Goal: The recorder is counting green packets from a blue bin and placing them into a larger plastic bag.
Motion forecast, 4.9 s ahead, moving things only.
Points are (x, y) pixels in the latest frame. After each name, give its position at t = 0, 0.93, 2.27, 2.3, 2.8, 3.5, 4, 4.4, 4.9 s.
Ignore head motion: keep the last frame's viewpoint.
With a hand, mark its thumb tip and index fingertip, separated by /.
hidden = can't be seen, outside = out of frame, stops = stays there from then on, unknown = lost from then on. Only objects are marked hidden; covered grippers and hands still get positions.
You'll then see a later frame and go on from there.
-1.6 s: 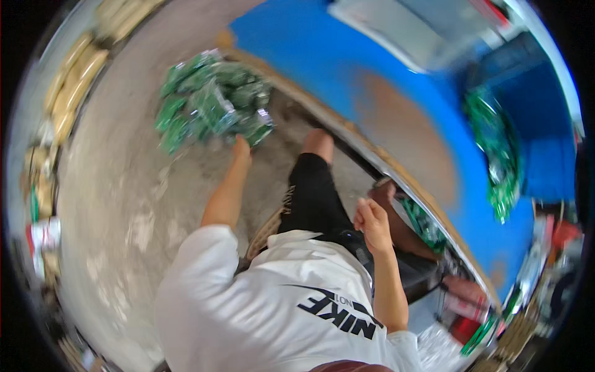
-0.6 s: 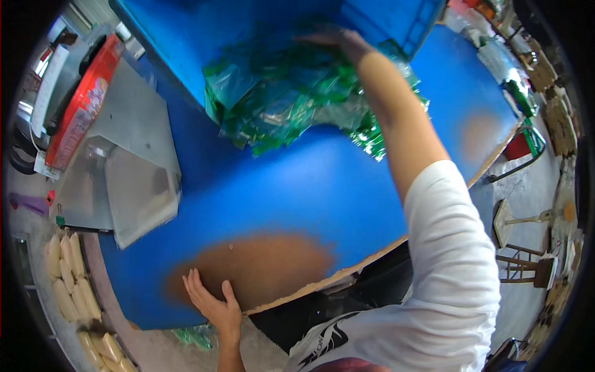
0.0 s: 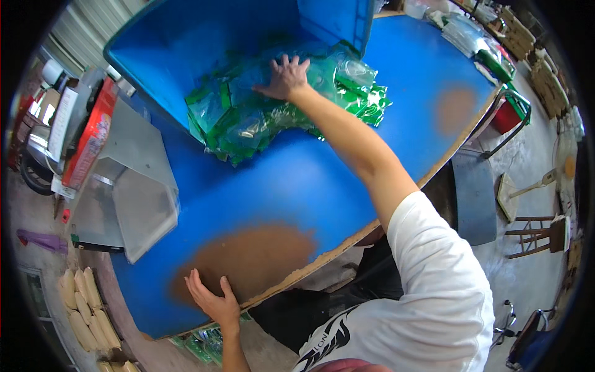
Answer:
pile of loose green and clear packets: (284, 102) (282, 142) (288, 172) (286, 168) (288, 183) (284, 194) (277, 192) stops
stack of green and clear packets: hidden hidden hidden hidden hidden (301, 280) (260, 300) (242, 316) (258, 306)
single green and clear packet: hidden hidden hidden hidden hidden (271, 254) (271, 254) (273, 272) (338, 259)
left hand: (222, 280)/(194, 272) (224, 282)/(197, 274) (289, 234)/(257, 199) (290, 233)/(260, 197) (257, 245)/(239, 227) (292, 292)/(294, 281) (266, 311)/(267, 297) (253, 325)/(242, 316) (262, 320)/(255, 306)
right hand: (253, 91)/(271, 59) (271, 101)/(296, 73) (267, 141)/(270, 105) (273, 137)/(275, 102) (309, 135)/(331, 106) (331, 251)/(319, 221) (293, 307)/(280, 297) (289, 292)/(278, 281) (344, 246)/(338, 243)

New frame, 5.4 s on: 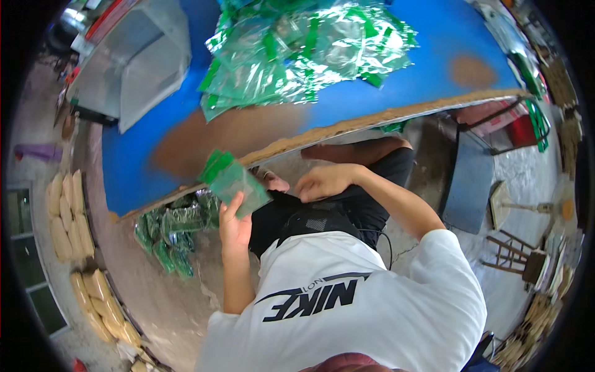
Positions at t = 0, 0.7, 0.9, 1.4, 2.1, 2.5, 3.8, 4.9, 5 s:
stack of green and clear packets: (234, 183) (232, 169) (234, 172) (212, 178) (230, 174) (247, 174) (225, 175) (233, 170) (229, 173)
left hand: (242, 190)/(237, 178) (238, 179)/(240, 167) (239, 184)/(239, 173) (221, 189)/(219, 178) (226, 183)/(235, 168) (257, 193)/(249, 177) (235, 200)/(224, 181) (237, 196)/(236, 178) (235, 198)/(234, 180)
right hand: (310, 188)/(305, 183) (245, 148)/(242, 133) (257, 125)/(253, 97) (242, 154)/(230, 125) (256, 199)/(242, 178) (242, 75)/(245, 51) (228, 149)/(237, 141) (255, 154)/(245, 137) (253, 103)/(255, 78)

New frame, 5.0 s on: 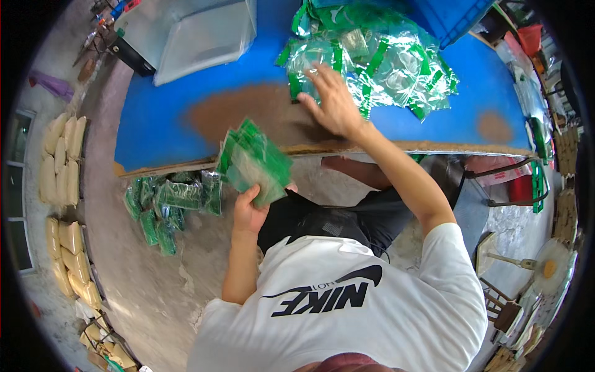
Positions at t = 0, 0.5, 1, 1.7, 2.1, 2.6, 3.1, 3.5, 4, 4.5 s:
stack of green and clear packets: (254, 162) (224, 169) (246, 180) (263, 163) (263, 162) (259, 167) (262, 111) (258, 113) (253, 105) (261, 170)
left hand: (255, 188)/(255, 170) (222, 194)/(224, 178) (248, 203)/(249, 181) (262, 185)/(263, 167) (260, 191)/(259, 171) (256, 194)/(260, 173) (261, 148)/(257, 115) (262, 124)/(245, 98) (242, 113)/(238, 105) (263, 164)/(275, 167)
right hand: (301, 100)/(307, 77) (280, 158)/(267, 142) (289, 126)/(285, 107) (308, 115)/(319, 101) (299, 82)/(313, 57) (293, 148)/(285, 145) (275, 146)/(289, 70) (271, 137)/(278, 96) (270, 140)/(286, 107) (307, 207)/(292, 151)

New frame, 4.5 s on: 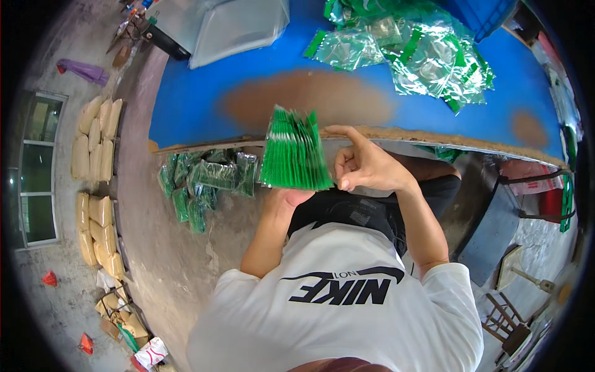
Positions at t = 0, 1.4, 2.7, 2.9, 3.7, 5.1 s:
stack of green and clear packets: (294, 151) (280, 156) (290, 143) (305, 144) (298, 145) (309, 140)
left hand: (297, 145)/(308, 148) (272, 172)/(288, 155) (286, 163)/(294, 152) (302, 170)/(310, 155) (291, 172)/(301, 154) (303, 165)/(314, 149)
right hand: (335, 189)/(326, 133) (336, 103)/(339, 78) (348, 108)/(340, 91) (353, 121)/(341, 110) (369, 74)/(386, 58) (353, 121)/(353, 113)

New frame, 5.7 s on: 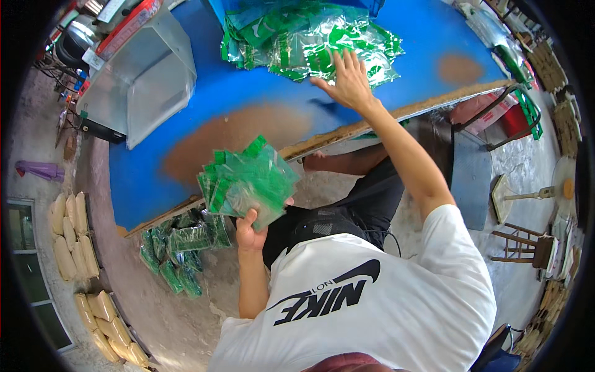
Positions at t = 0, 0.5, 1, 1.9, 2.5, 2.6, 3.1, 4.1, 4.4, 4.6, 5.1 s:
stack of green and clear packets: (249, 182) (220, 168) (247, 126) (241, 111) (243, 124) (242, 123) (235, 158) (258, 162) (256, 161) (263, 164) (287, 107)
left hand: (252, 213)/(248, 192) (234, 201)/(221, 178) (254, 149)/(228, 116) (239, 140)/(208, 123) (256, 150)/(212, 115) (255, 149)/(222, 116) (223, 169)/(223, 141) (227, 154)/(215, 136) (218, 146)/(221, 132) (230, 144)/(229, 137) (175, 321)/(144, 308)
right hand: (310, 88)/(327, 58) (261, 143)/(265, 146) (263, 150)/(256, 104) (238, 131)/(247, 98) (251, 137)/(253, 99) (248, 134)/(252, 102) (262, 132)/(252, 119) (248, 164)/(245, 146) (249, 156)/(247, 137) (252, 162)/(248, 141) (298, 87)/(282, 93)

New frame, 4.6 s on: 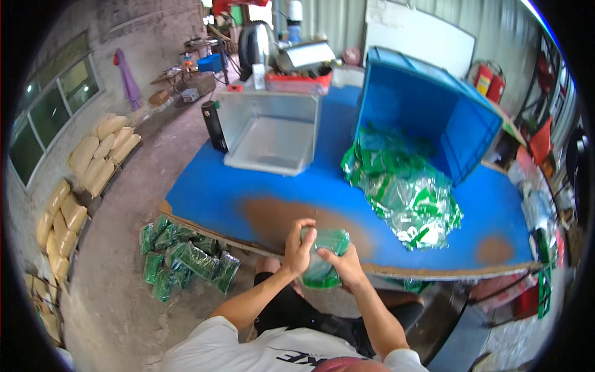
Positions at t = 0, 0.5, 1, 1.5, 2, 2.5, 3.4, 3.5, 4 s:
stack of green and clear packets: (324, 258) (360, 228) (374, 231) (373, 238) (384, 239) (356, 238) (339, 223) (332, 224) (321, 251)
large clear plastic bag: hidden hidden hidden (273, 148) (276, 149) (275, 143) (345, 219) (353, 233) (350, 243)
left hand: (313, 229)/(312, 223) (225, 317)/(213, 292) (204, 352)/(182, 342) (280, 160)/(271, 159) (278, 153)/(272, 155) (286, 129)/(279, 127) (365, 239)/(356, 244) (377, 272)/(365, 273) (379, 229)/(380, 227)
right hand: (319, 252)/(323, 235) (378, 218)/(363, 215) (394, 224)/(379, 216) (393, 227)/(377, 220) (398, 225)/(381, 220) (375, 229)/(364, 226) (339, 220)/(334, 217) (333, 221)/(330, 217) (315, 234)/(316, 217)

